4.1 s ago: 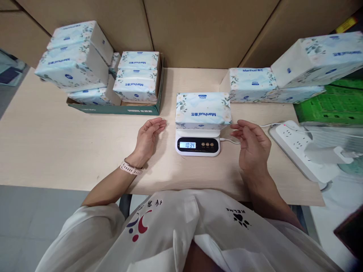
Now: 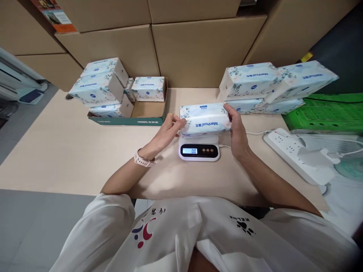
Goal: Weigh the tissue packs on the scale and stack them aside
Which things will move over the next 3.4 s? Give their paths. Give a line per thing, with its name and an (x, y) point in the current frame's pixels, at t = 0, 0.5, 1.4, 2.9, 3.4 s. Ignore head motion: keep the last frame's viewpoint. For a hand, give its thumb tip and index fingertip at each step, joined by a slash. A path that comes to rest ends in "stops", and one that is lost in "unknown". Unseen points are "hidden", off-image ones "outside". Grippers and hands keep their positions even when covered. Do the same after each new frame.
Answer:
left hand: (185, 118)/(178, 123) (172, 115)/(173, 122) (171, 120)/(173, 124) stops
right hand: (234, 116)/(222, 106) (247, 123)/(246, 109) (267, 124)/(256, 116) (244, 127)/(244, 119) (235, 129)/(226, 125)

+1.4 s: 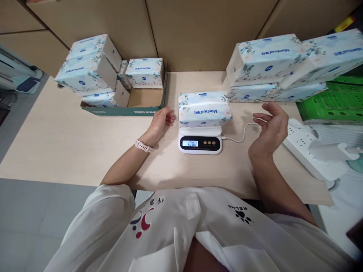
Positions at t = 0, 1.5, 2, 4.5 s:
blue floral tissue pack: (86, 74) (86, 74) (86, 74) (99, 67)
left hand: (170, 109)/(172, 115) (172, 112)/(170, 116) (171, 109)/(170, 113) (42, 66)/(78, 56)
right hand: (280, 115)/(267, 104) (252, 117)/(252, 108) (240, 121)/(231, 115) (128, 42)/(117, 60)

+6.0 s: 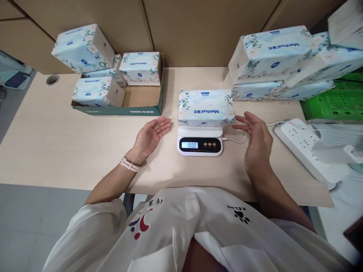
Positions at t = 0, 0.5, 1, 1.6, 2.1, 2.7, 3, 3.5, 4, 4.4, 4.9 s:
blue floral tissue pack: (206, 107) (206, 107) (206, 107) (206, 107) (206, 107) (206, 107) (209, 107) (325, 2) (306, 11) stops
blue floral tissue pack: (140, 68) (140, 68) (140, 68) (140, 68) (140, 68) (140, 68) (140, 68) (140, 68) (140, 68) (136, 70) (128, 51)
left hand: (156, 119)/(166, 118) (158, 120)/(164, 119) (158, 120)/(164, 119) (157, 121)/(164, 120) (158, 121)/(164, 120) (158, 117)/(167, 112) (183, 119)/(192, 108) (297, 39)/outside (150, 65)/(149, 42) (146, 88)/(140, 60) (143, 75)/(129, 36)
right hand: (258, 121)/(243, 114) (251, 123)/(237, 117) (248, 124)/(236, 119) (246, 124)/(235, 121) (244, 124)/(235, 122) (239, 127)/(230, 113) (229, 133)/(232, 108) (309, 36)/outside (313, 65)/(361, 24) (253, 114)/(257, 100) (254, 114)/(252, 104)

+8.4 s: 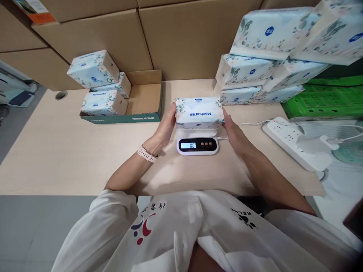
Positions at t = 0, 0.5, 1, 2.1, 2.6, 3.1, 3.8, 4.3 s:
blue floral tissue pack: (199, 112) (200, 111) (200, 111) (200, 111) (200, 111) (200, 111) (200, 111) (221, 103)
left hand: (174, 101)/(182, 100) (160, 122)/(164, 120) (162, 124)/(166, 121) (163, 124)/(166, 121) (164, 125)/(166, 121) (164, 125)/(166, 121) (159, 117)/(168, 118) (202, 114)/(196, 96)

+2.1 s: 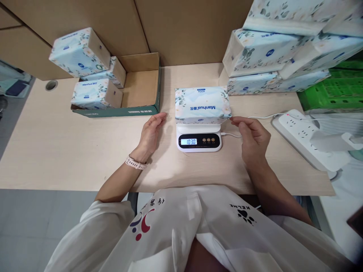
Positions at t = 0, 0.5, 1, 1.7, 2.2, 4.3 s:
blue floral tissue pack: (202, 104) (202, 104) (202, 104) (202, 104) (229, 95) hidden
left hand: (161, 118)/(165, 115) (162, 119)/(165, 115) (162, 119)/(165, 115) (156, 111)/(166, 111) (204, 110)/(198, 86) outside
right hand: (240, 122)/(233, 120) (238, 124)/(233, 122) (238, 124)/(233, 122) (227, 127)/(226, 110) (237, 123)/(249, 95) unknown

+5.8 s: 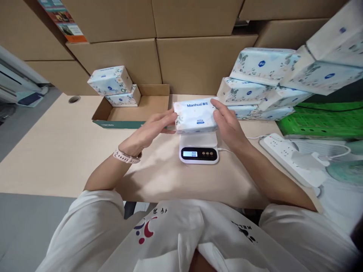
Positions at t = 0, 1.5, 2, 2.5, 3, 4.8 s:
blue floral tissue pack: (196, 116) (203, 124) (203, 124) (203, 124) (244, 111) (247, 123)
left hand: (183, 111)/(187, 112) (174, 135)/(174, 127) (174, 135)/(175, 127) (177, 135)/(177, 124) (223, 133)/(219, 109) (74, 69)/(102, 84)
right hand: (212, 110)/(208, 101) (232, 140)/(224, 129) (226, 141)/(223, 127) (220, 140)/(222, 124) unknown

